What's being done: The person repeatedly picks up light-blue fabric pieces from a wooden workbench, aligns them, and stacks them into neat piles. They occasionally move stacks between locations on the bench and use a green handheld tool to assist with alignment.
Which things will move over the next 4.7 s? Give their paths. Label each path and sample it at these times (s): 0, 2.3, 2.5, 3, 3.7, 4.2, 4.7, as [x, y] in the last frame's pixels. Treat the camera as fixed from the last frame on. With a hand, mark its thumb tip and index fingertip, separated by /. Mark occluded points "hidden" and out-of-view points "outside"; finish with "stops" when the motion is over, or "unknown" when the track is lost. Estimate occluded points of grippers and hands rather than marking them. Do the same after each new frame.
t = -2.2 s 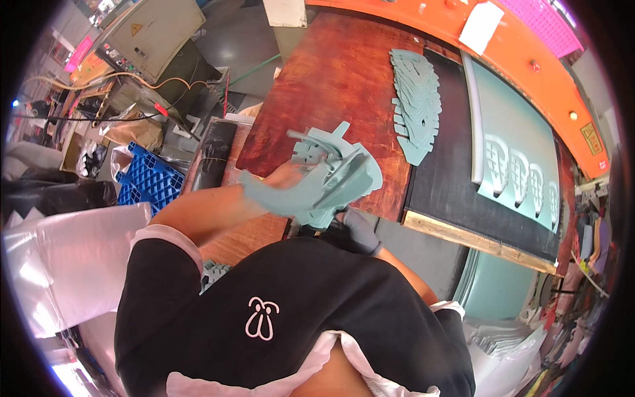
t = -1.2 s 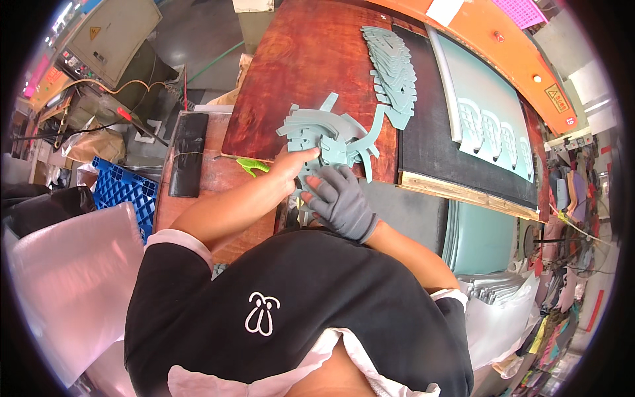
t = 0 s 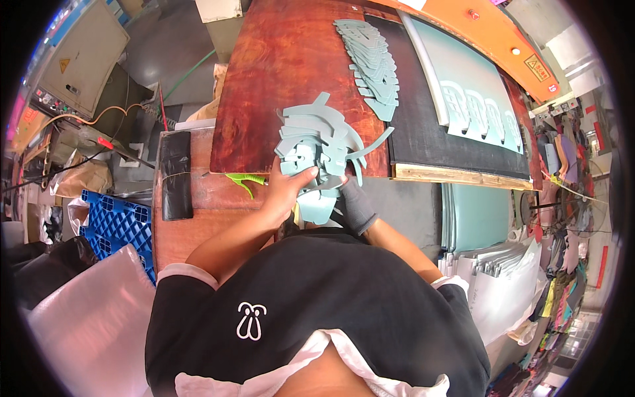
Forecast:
bunch of light-blue fabric pieces: [317, 154] [344, 128] stops
left hand: [315, 170]/[302, 151] [329, 104]/[329, 82] [326, 92]/[325, 73] [326, 123]/[320, 109] [325, 123]/[346, 100] [308, 130]/[324, 127] [322, 119]/[315, 109]
right hand: [342, 172]/[326, 171] [357, 156]/[374, 126] [356, 156]/[373, 127] [355, 153]/[373, 124] [349, 158]/[372, 130] [351, 160]/[372, 134] [349, 160]/[373, 139]

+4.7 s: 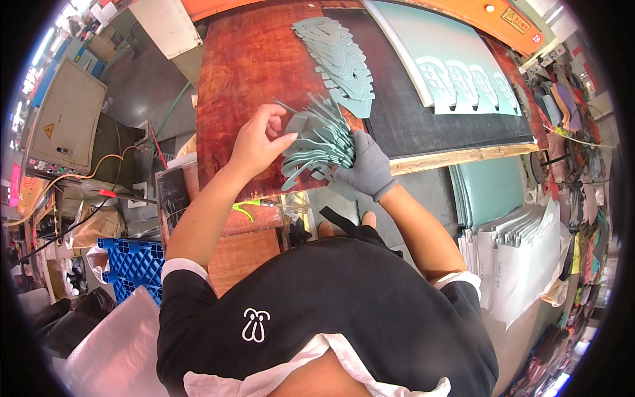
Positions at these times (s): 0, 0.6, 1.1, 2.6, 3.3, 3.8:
bunch of light-blue fabric pieces: [319, 139] [322, 141] [323, 141] [324, 145] [323, 153] [327, 150]
left hand: [292, 136]/[283, 127] [292, 154]/[300, 145] [296, 149]/[300, 140] [302, 164]/[307, 134] [304, 158]/[293, 135] [306, 185]/[312, 161]
right hand: [332, 170]/[352, 142] [337, 171]/[353, 139] [336, 170]/[353, 144] [336, 172]/[353, 140] [341, 174]/[356, 140] [344, 174]/[357, 140]

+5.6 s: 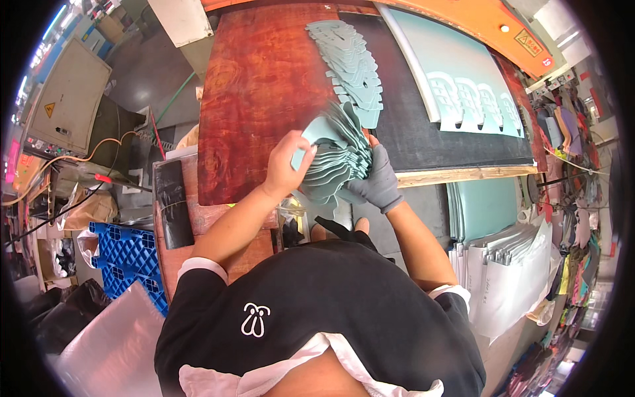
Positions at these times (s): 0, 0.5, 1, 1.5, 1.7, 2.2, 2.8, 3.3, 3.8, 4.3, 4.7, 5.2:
bunch of light-blue fabric pieces: [335, 157] [335, 157] [334, 158] [331, 158] [333, 159] [326, 162] [328, 166] [326, 167] [326, 169] stops
left hand: [313, 151]/[307, 145] [302, 152]/[308, 132] [286, 153]/[301, 144] [315, 130]/[314, 114] [307, 150]/[313, 133] [305, 136]/[314, 119] [300, 152]/[303, 145] [296, 151]/[304, 144] [305, 148]/[315, 141] [303, 158]/[318, 147] [302, 161]/[314, 144] [297, 176]/[313, 161]
right hand: [345, 181]/[370, 135] [349, 181]/[367, 135] [344, 181]/[365, 144] [341, 182]/[364, 140] [342, 183]/[363, 142] [343, 186]/[357, 144] [341, 186]/[356, 149] [342, 186]/[353, 153] [341, 188]/[350, 154] [339, 189]/[347, 155] stops

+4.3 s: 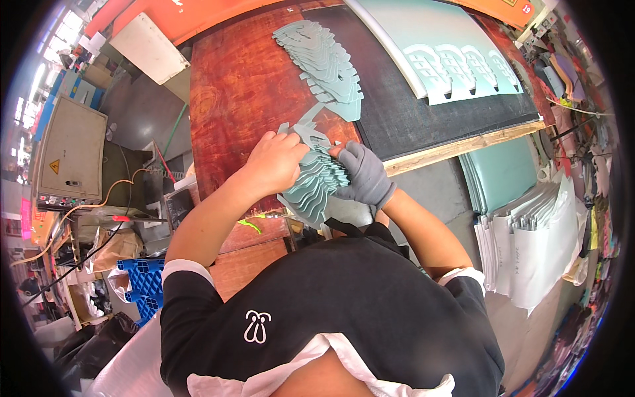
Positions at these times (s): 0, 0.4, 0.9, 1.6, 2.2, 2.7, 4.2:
left hand: [291, 166]/[304, 152] [291, 169]/[299, 150] [289, 185]/[300, 167] [295, 159]/[309, 150] [282, 153]/[290, 135] [283, 151]/[287, 138] [290, 184]/[299, 170]

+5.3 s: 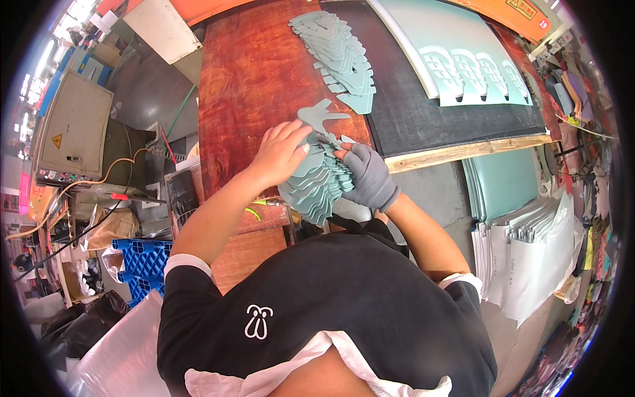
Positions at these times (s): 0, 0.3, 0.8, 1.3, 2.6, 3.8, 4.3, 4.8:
left hand: [305, 149]/[308, 129] [304, 183]/[309, 145] [294, 151]/[310, 141] [282, 150]/[300, 132] [319, 203]/[314, 161] [322, 129]/[317, 124] [295, 40]/[290, 42] [313, 157]/[301, 151]

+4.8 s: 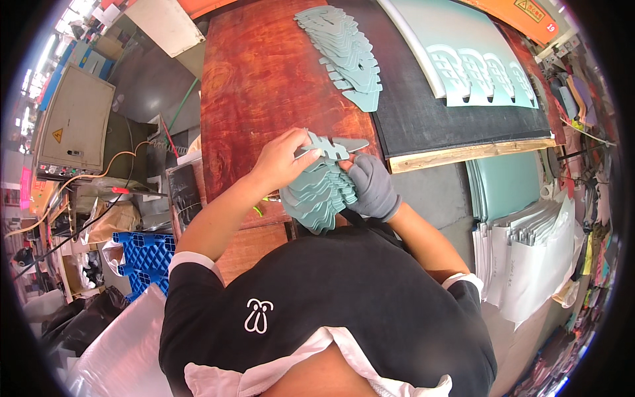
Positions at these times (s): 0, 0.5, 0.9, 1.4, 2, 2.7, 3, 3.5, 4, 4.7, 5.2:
bunch of light-blue fabric pieces: [317, 186] [317, 184] [326, 142] [318, 125] [325, 122] [309, 133] [309, 127] [304, 129] [296, 127] [294, 138] [300, 140]
left hand: [318, 155]/[305, 148] [312, 170]/[309, 152] [322, 202]/[319, 153] [292, 137]/[287, 95] [311, 147]/[296, 98] [307, 160]/[294, 107] [308, 146]/[291, 97] [298, 155]/[279, 106] [295, 156]/[273, 104] [293, 159]/[282, 114] [292, 160]/[287, 123]
right hand: [345, 186]/[344, 164] [342, 187]/[343, 160] [344, 157]/[356, 125] [339, 146]/[351, 115] [342, 140]/[352, 103] [321, 165]/[321, 102] [321, 155]/[323, 101] [323, 147]/[320, 101] [310, 152]/[313, 101] [307, 156]/[303, 106] [321, 162]/[318, 111]

